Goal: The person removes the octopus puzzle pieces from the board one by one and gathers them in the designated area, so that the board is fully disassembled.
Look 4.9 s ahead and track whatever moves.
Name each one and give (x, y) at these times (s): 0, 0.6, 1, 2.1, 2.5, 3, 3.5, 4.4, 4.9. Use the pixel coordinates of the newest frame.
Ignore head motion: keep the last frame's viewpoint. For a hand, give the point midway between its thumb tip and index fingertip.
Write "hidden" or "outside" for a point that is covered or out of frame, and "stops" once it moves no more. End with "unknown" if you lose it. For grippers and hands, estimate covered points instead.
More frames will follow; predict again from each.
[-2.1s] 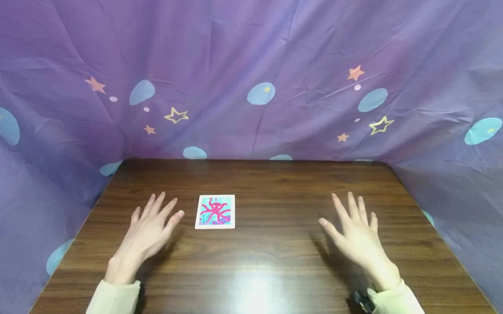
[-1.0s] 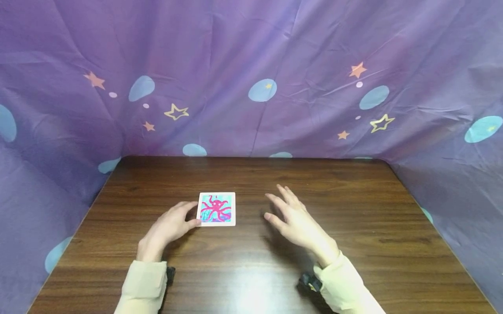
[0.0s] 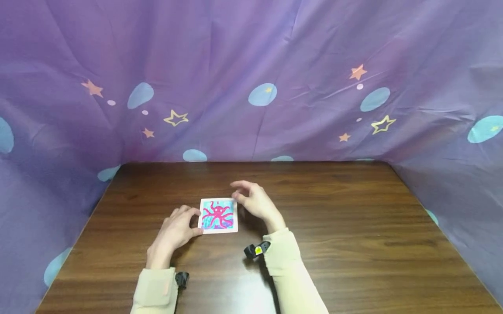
light blue corner puzzle piece with pink tentacle: (207, 205) (207, 205) (207, 205) (207, 205) (207, 205) (204, 205) (205, 204) (207, 200) (211, 193)
right hand: (240, 190) (223, 196) (215, 204) (216, 205) (216, 205) (216, 205) (215, 206) (219, 199) (223, 191)

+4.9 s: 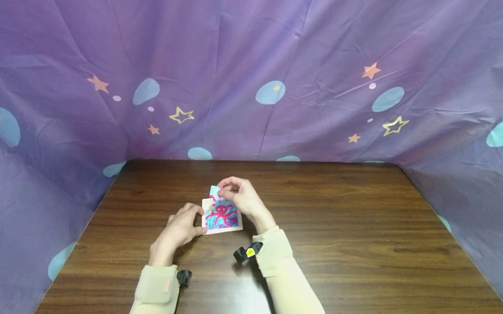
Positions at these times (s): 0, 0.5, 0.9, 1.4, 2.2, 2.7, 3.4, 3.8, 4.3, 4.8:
light blue corner puzzle piece with pink tentacle: (215, 193) (244, 184) (274, 181) (289, 186) (291, 195) stops
right hand: (228, 190) (255, 181) (285, 179) (298, 183) (299, 191) (300, 191) (303, 184) (309, 177) (302, 169) (260, 181)

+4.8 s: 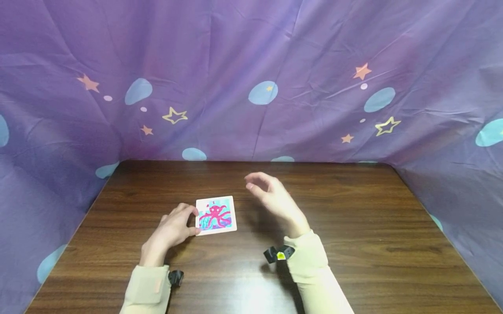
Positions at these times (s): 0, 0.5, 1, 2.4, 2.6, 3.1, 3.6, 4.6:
light blue and pink edge puzzle piece: (215, 204) (215, 204) (215, 204) (215, 204) (215, 205) (215, 203) (214, 203) (225, 193)
right hand: (254, 181) (234, 195) (222, 201) (220, 206) (221, 207) (219, 207) (218, 204) (235, 191)

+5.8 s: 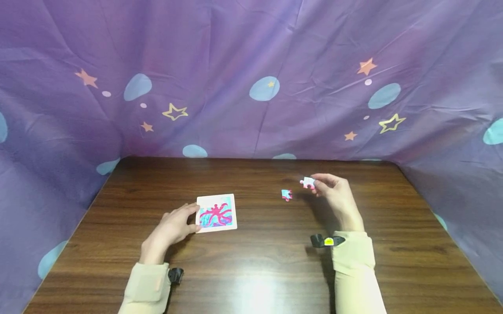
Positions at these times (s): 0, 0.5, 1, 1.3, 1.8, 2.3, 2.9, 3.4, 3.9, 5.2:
light blue and pink edge puzzle piece: (308, 183) (312, 195) stops
right hand: (319, 179) (322, 190) (320, 189) (320, 189) (316, 190) (317, 186) (316, 178) (290, 179) (260, 192) (234, 205)

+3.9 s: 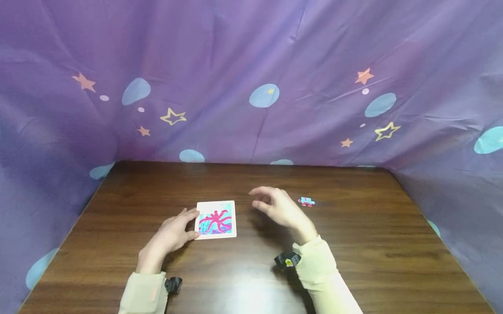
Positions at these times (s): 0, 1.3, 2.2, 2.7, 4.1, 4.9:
light blue corner puzzle piece with pink curl: (226, 208) (227, 208) (229, 208) (229, 204) (312, 181) (334, 195)
right hand: (259, 198) (232, 211) (235, 209) (238, 201) (319, 177) (338, 191)

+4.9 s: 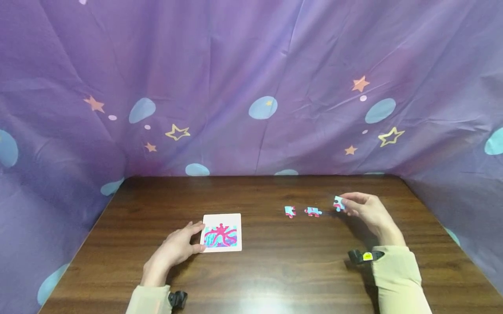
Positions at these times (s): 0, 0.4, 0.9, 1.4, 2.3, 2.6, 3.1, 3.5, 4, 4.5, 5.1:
light blue corner puzzle piece with pink curl: (340, 203) (336, 212) stops
right hand: (344, 198) (341, 206) (340, 207) (342, 203) (330, 192) (311, 195) (256, 208) (234, 214) (220, 229) stops

